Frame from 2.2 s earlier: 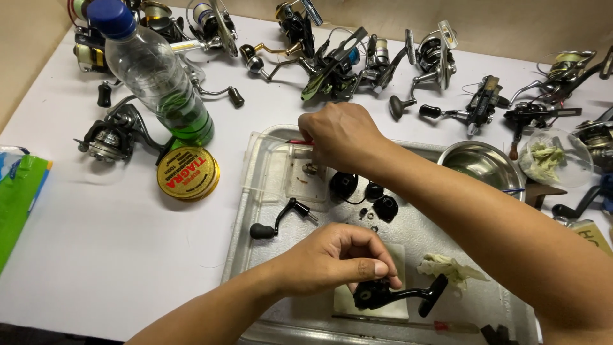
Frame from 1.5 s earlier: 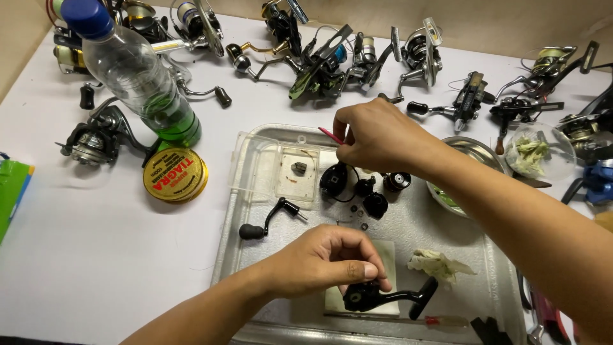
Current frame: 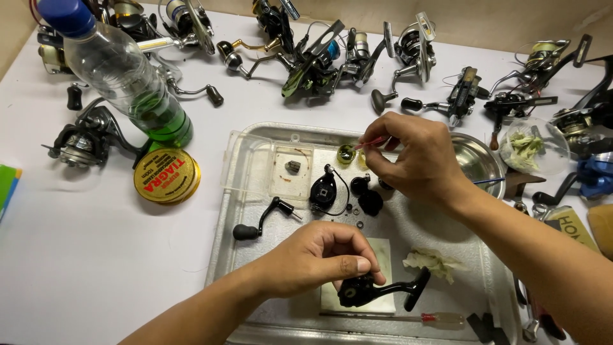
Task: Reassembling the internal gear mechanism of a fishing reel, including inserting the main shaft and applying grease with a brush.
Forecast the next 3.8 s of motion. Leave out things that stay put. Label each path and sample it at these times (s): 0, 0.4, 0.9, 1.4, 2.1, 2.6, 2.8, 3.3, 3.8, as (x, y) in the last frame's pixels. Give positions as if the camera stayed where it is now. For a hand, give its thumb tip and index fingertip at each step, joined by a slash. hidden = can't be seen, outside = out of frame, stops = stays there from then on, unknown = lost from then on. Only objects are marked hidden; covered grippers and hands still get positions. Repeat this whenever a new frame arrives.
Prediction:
black fishing reel body: (361, 291) (361, 291) (363, 291) (361, 271) (360, 253) (361, 254) (362, 253) (364, 258) (365, 260)
pink-handled brush: (377, 142) (377, 145) (375, 144) (475, 140) (465, 241) (443, 251) (441, 254) (438, 261) (438, 264)
left hand: (370, 264)/(373, 270) (371, 264)/(372, 270) (372, 265)/(373, 271) (363, 241)/(360, 245) (353, 220)/(350, 224) (356, 222)/(359, 220) (356, 221)/(349, 225) (359, 226)/(355, 232) (360, 229)/(370, 234)
right hand: (365, 146)/(365, 143) (363, 150)/(363, 147) (365, 147)/(366, 145) (473, 140)/(497, 131) (480, 246)/(488, 234) (457, 260)/(467, 248) (452, 263)/(466, 255) (448, 271)/(464, 264) (445, 273)/(463, 267)

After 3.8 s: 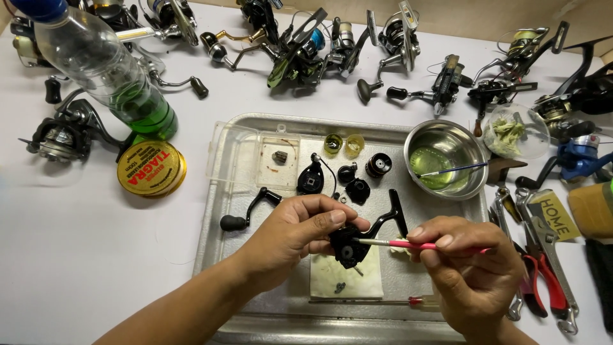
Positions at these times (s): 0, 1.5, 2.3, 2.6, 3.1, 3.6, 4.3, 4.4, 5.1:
pink-handled brush: (421, 245) (425, 250) (434, 248) (428, 251) (416, 251) (425, 252) (421, 244) (425, 246) (410, 254)
left hand: (345, 215)/(355, 219) (345, 212)/(343, 222) (347, 213)/(337, 219) stops
right hand: (429, 255)/(446, 247) (434, 256)/(451, 249) (447, 255)/(465, 247) (438, 259)/(457, 250) (417, 257)/(436, 252) (428, 255)/(445, 249) (421, 244)/(438, 243) (424, 244)/(443, 243) (418, 261)/(436, 262)

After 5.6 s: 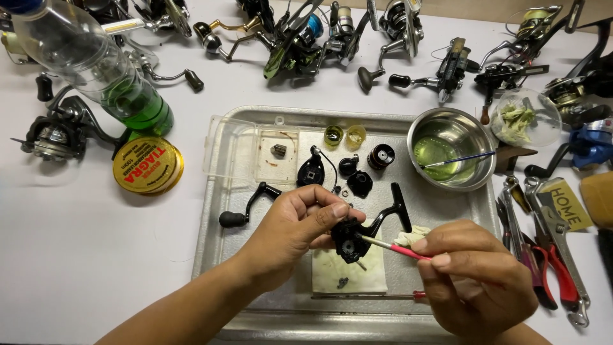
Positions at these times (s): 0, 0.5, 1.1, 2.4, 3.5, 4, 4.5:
left hand: (346, 206)/(342, 211) (347, 210)/(358, 216) (346, 209)/(356, 211) (344, 209)/(354, 210) (347, 212)/(359, 215) (348, 214)/(350, 215) (347, 218)/(334, 218)
right hand: (427, 264)/(443, 263) (422, 267)/(440, 266) (439, 266)/(458, 268) (424, 265)/(442, 267) (418, 269)/(433, 268) (435, 269)/(453, 269) (432, 270)/(450, 270)

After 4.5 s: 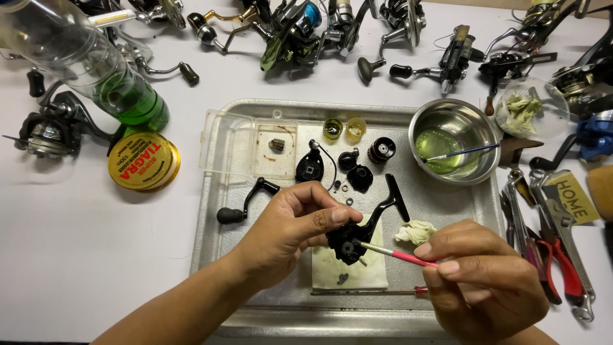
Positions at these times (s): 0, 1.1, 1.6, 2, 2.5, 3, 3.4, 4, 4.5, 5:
pink-handled brush: (421, 262) (412, 258) (423, 253) (423, 254) (421, 256) (412, 248) (423, 237) (416, 248) (421, 242) (418, 243)
left hand: (346, 214)/(333, 214) (348, 211)/(353, 216) (341, 200)/(343, 199) (343, 203)/(329, 212) (342, 202)/(342, 211) (343, 202)/(352, 211) (343, 202)/(356, 213) (347, 208)/(332, 211) (344, 206)/(336, 215) (345, 207)/(340, 215)
right hand: (433, 267)/(452, 267) (419, 268)/(435, 266) (431, 259)/(451, 258) (436, 260)/(455, 260) (430, 261)/(449, 261) (417, 253)/(435, 254) (433, 239)/(451, 240) (423, 252)/(441, 251) (430, 248)/(447, 244) (423, 249)/(440, 245)

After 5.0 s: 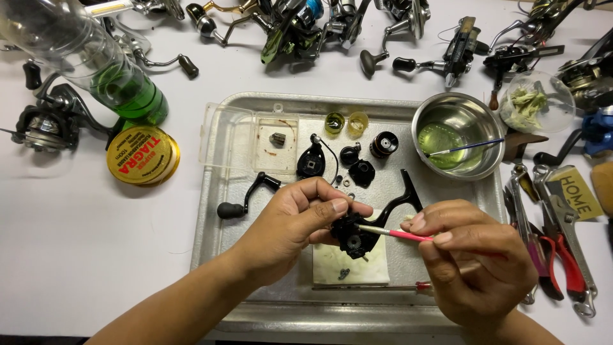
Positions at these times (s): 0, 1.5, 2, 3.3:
pink-handled brush: (421, 239) (436, 237) (430, 233) (356, 109)
right hand: (426, 244)/(444, 241) (438, 235)/(461, 235) (431, 228)/(448, 232) (349, 113)/(346, 106)

